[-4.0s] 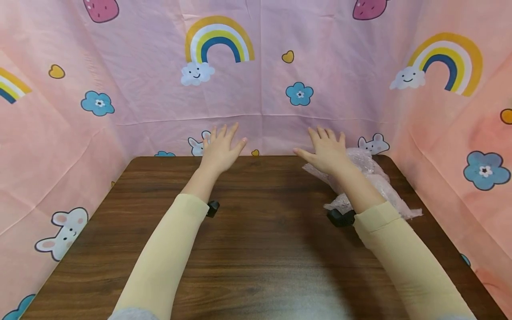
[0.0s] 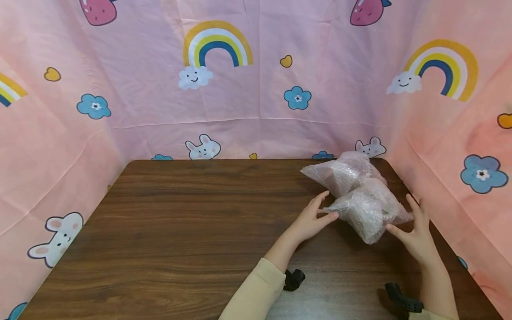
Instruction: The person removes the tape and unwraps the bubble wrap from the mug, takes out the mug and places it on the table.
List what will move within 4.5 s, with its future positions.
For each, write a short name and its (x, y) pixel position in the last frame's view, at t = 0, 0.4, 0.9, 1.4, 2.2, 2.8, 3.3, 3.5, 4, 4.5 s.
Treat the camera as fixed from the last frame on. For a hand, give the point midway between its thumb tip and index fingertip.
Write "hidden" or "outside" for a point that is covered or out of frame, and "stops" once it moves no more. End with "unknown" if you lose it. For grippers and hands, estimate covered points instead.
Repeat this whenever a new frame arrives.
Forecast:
clear bubble wrap sheet: (368, 210) (368, 210) (368, 209) (368, 209) (369, 212) (369, 217) (370, 217) (369, 216) (365, 211) (354, 206)
left hand: (325, 202) (330, 204) (335, 206) (334, 208) (333, 207) (332, 209) (332, 209) (330, 208) (325, 203) (314, 199)
right hand: (389, 209) (389, 210) (384, 212) (384, 212) (382, 213) (379, 215) (378, 214) (377, 214) (374, 210) (364, 205)

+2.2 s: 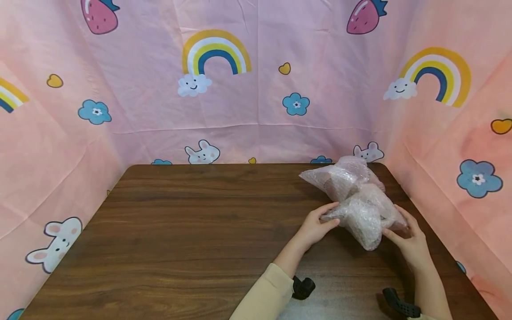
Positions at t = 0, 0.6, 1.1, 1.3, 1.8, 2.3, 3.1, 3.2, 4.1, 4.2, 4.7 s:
clear bubble wrap sheet: (365, 215) (364, 218) (363, 218) (362, 216) (357, 212) (347, 208) (318, 202) (314, 200) (285, 191) (281, 190) (276, 193)
left hand: (331, 212) (331, 213) (330, 213) (328, 212) (323, 207) (312, 203) (283, 200) (279, 198) (250, 190) (247, 190) (242, 191)
right hand: (380, 217) (377, 219) (376, 218) (375, 218) (372, 214) (362, 209) (331, 201) (327, 199) (296, 189) (292, 187) (285, 190)

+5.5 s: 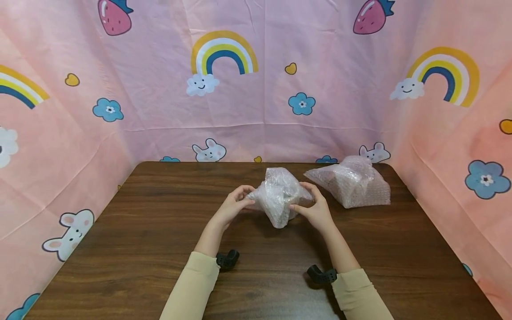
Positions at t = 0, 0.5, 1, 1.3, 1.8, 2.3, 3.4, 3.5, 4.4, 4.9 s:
clear bubble wrap sheet: (278, 196) (278, 197) (278, 198) (277, 198) (274, 198) (273, 201) (272, 202) stops
right hand: (287, 194) (287, 196) (287, 195) (285, 192) (270, 191) (261, 192) (261, 199) (261, 199) (260, 202) (261, 206)

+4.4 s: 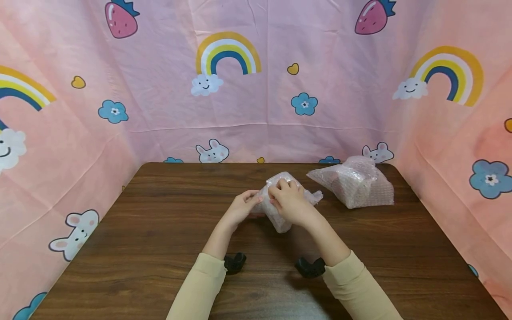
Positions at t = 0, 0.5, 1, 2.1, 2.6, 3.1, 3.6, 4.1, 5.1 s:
left hand: (254, 195) (255, 197) (248, 198) (246, 197) (244, 197) (241, 194) (240, 198) (239, 204) (242, 196)
right hand: (263, 202) (263, 206) (267, 200) (280, 191) (287, 194) (288, 195) (284, 193) (280, 195) unknown

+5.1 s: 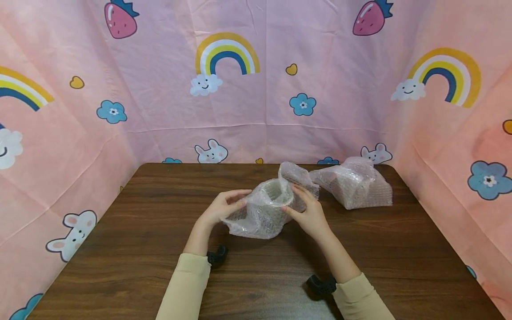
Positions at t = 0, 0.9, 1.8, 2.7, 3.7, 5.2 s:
clear bubble wrap sheet: (266, 207) (264, 208) (261, 208) (261, 208) (260, 202) (258, 197)
left hand: (240, 197) (239, 192) (233, 190) (245, 185) (231, 173) (223, 174)

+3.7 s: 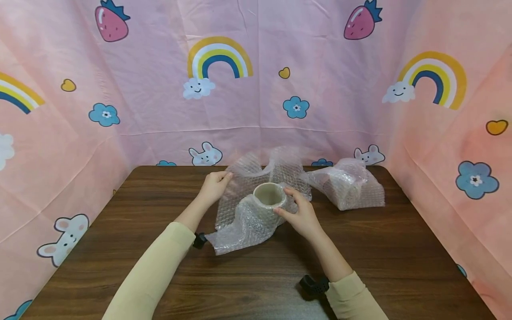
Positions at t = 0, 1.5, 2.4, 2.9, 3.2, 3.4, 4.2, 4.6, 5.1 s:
left hand: (225, 175) (217, 176) (216, 200) (218, 207) stops

